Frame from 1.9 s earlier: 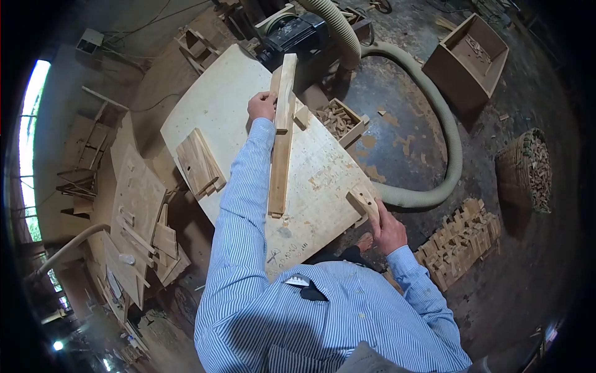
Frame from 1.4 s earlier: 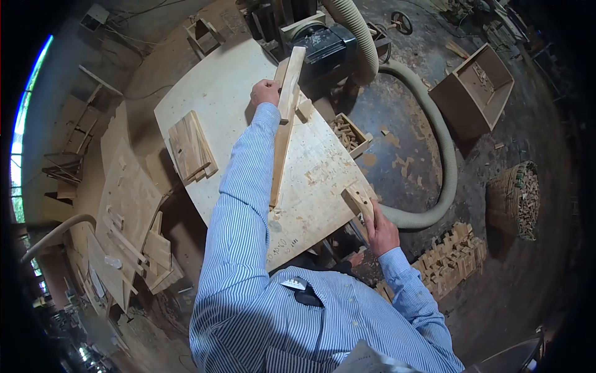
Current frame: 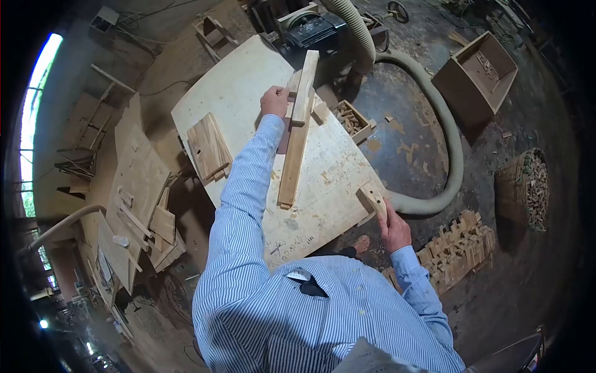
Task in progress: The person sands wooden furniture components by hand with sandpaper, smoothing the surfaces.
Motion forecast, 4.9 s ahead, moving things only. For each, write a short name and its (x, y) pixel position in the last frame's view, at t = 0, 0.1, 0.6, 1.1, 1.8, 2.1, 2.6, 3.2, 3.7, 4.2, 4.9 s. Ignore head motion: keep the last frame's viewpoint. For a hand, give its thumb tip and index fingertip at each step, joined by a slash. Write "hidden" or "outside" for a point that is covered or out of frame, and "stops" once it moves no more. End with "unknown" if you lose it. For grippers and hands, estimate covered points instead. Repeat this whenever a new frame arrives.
sliding plywood saw table with fence and handle: (277, 154) (278, 151) (280, 143) (277, 150) (278, 155) (272, 152) (323, 171) (323, 171) (323, 171) (258, 170) (249, 162)
short wooden slat: (292, 91) (292, 90) (295, 80) (292, 76) (291, 74) (288, 69) (396, 215) hidden hidden hidden hidden
left hand: (287, 91)/(285, 92) (291, 88)/(289, 89) (293, 77)/(292, 78) (291, 74)/(290, 74) (292, 72)/(289, 74) (289, 74)/(282, 72) (386, 220)/(391, 204) (355, 226)/(358, 211) (315, 220)/(314, 207) (208, 164)/(197, 166) (200, 157)/(197, 160)
right hand: (381, 215)/(387, 198) (381, 215)/(387, 198) (379, 214)/(386, 196) (379, 213)/(384, 197) (379, 213)/(385, 198) (379, 214)/(387, 197) (399, 226)/(406, 203) (423, 261)/(425, 257) (509, 160)/(511, 149) (375, 220)/(386, 203) (376, 217)/(385, 204)

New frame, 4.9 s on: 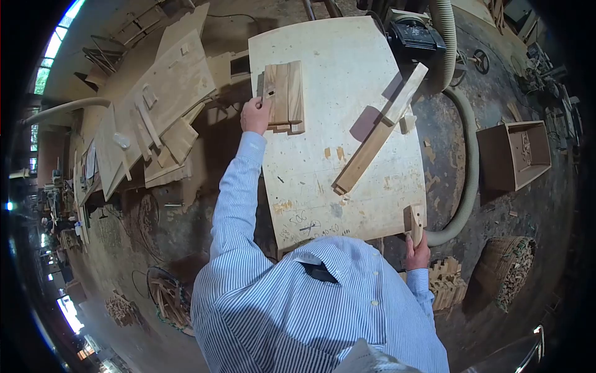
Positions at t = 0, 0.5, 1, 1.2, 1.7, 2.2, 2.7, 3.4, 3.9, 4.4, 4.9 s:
sliding plywood saw table with fence and handle: (337, 135) (336, 129) (362, 132) (372, 135) (392, 139) (388, 140) (374, 154) (377, 156) (388, 145) (394, 135) (377, 146)
wooden slat with dark knot: (270, 94) (266, 94) (363, 89) (381, 90) (389, 91) (390, 86) (390, 82) (385, 81) (388, 96) (392, 88) (394, 82)
left hand: (267, 99)/(259, 100) (265, 95)/(265, 97) (361, 93)/(358, 87) (383, 92)/(376, 85) (391, 93)/(384, 88) (391, 90)/(383, 83) (394, 88)/(386, 82) (385, 86)/(383, 77) (381, 111)/(376, 97) (388, 96)/(384, 86) (393, 87)/(386, 79)

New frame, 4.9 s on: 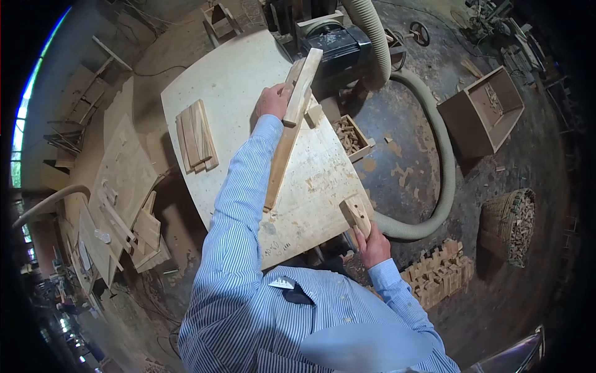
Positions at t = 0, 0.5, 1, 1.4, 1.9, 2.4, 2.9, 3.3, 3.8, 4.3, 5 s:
wooden slat with dark knot: (290, 84) (286, 85) (286, 90) (264, 89) (276, 98) (289, 92) (292, 91) (291, 88) (288, 86) (287, 85) (285, 91)
left hand: (288, 89)/(282, 84) (285, 86)/(279, 82) (287, 93)/(280, 86) (248, 86)/(248, 80) (273, 83)/(262, 74) (288, 99)/(280, 96) (289, 98)/(286, 98) (288, 94)/(283, 94) (287, 90)/(284, 91) (285, 91)/(282, 89) (281, 107)/(281, 93)

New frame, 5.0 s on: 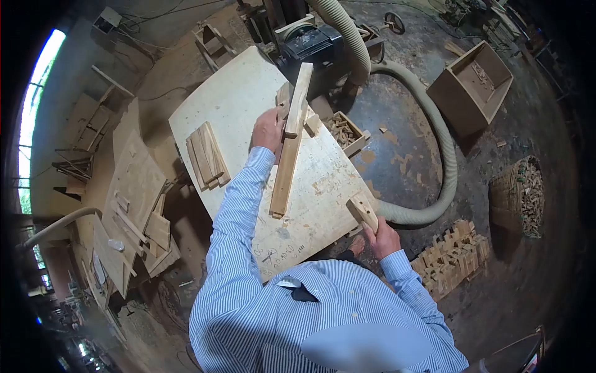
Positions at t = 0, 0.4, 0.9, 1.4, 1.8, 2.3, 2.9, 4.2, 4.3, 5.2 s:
sliding plywood saw table with fence and handle: (270, 161) (271, 158) (269, 155) (268, 162) (268, 165) (268, 163) (294, 176) (282, 178) (277, 177) (253, 171)
wooden slat with dark knot: (282, 105) (289, 97) (288, 96) (285, 96) (283, 99) (277, 102) (352, 193) hidden hidden hidden
left hand: (281, 120)/(278, 107) (288, 106)/(288, 99) (287, 103)/(289, 98) (287, 101)/(287, 98) (285, 100)/(286, 97) (280, 110)/(276, 99) (345, 196)/(349, 187) (276, 203)/(270, 197) (246, 190)/(237, 187) (197, 170)/(188, 168)
right hand: (365, 226)/(375, 221) (366, 226)/(375, 221) (365, 225)/(373, 218) (364, 223)/(372, 218) (365, 223)/(374, 218) (364, 224)/(373, 219) (380, 233)/(393, 211) (382, 236)/(387, 214) (374, 244)/(382, 221) (371, 232)/(378, 217)

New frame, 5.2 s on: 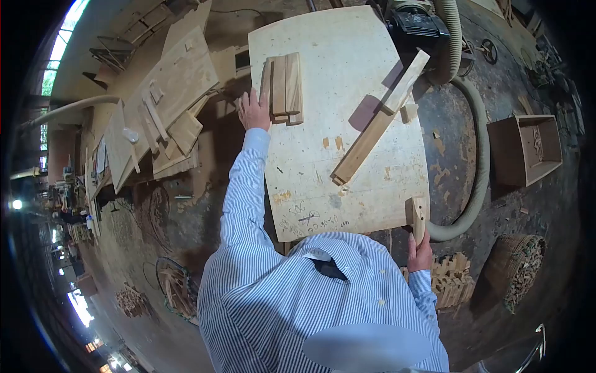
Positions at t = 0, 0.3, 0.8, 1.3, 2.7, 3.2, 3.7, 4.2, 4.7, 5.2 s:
sliding plywood saw table with fence and handle: (337, 126) (336, 124) (343, 122) (363, 130) (351, 133) (354, 133) (363, 133) (373, 130) (365, 125) (358, 132)
brown wooden slat: (266, 87) (264, 79) (311, 67) (388, 74) (390, 66) (386, 68) (389, 68) (387, 72) (389, 68) (389, 64)
left hand: (264, 95)/(252, 88) (260, 89)/(251, 84) (300, 91)/(292, 74) (388, 88)/(379, 77) (390, 78)/(385, 67) (390, 78)/(386, 70) (391, 84)/(387, 70) (386, 82)/(381, 75) (390, 78)/(383, 70) (391, 74)/(385, 66)

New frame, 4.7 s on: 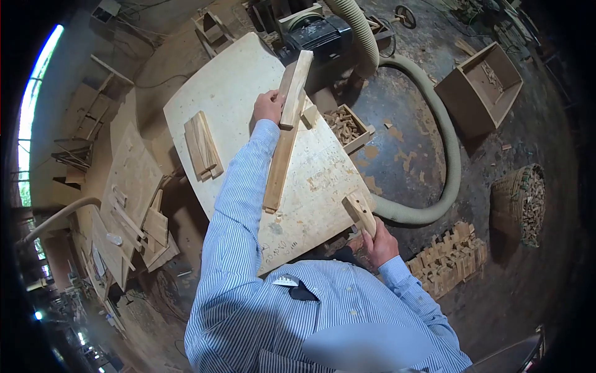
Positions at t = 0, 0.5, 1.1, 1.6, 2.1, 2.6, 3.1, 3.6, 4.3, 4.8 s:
sliding plywood saw table with fence and handle: (265, 151) (266, 159) (276, 172) (275, 162) (270, 154) (269, 151) (267, 158) (272, 161) (278, 160) (272, 149)
brown wooden slat: (284, 88) (281, 86) (274, 86) (278, 91) (285, 91) (286, 84) (283, 84) (280, 88) (279, 99) (284, 91)
left hand: (283, 96)/(277, 92) (281, 92)/(274, 88) (276, 89)/(272, 88) (272, 104)/(269, 96) (282, 98)/(281, 98) (284, 90)/(282, 90) (283, 87)/(280, 90) (281, 86)/(277, 86) (278, 100)/(273, 93) (284, 90)/(282, 91)

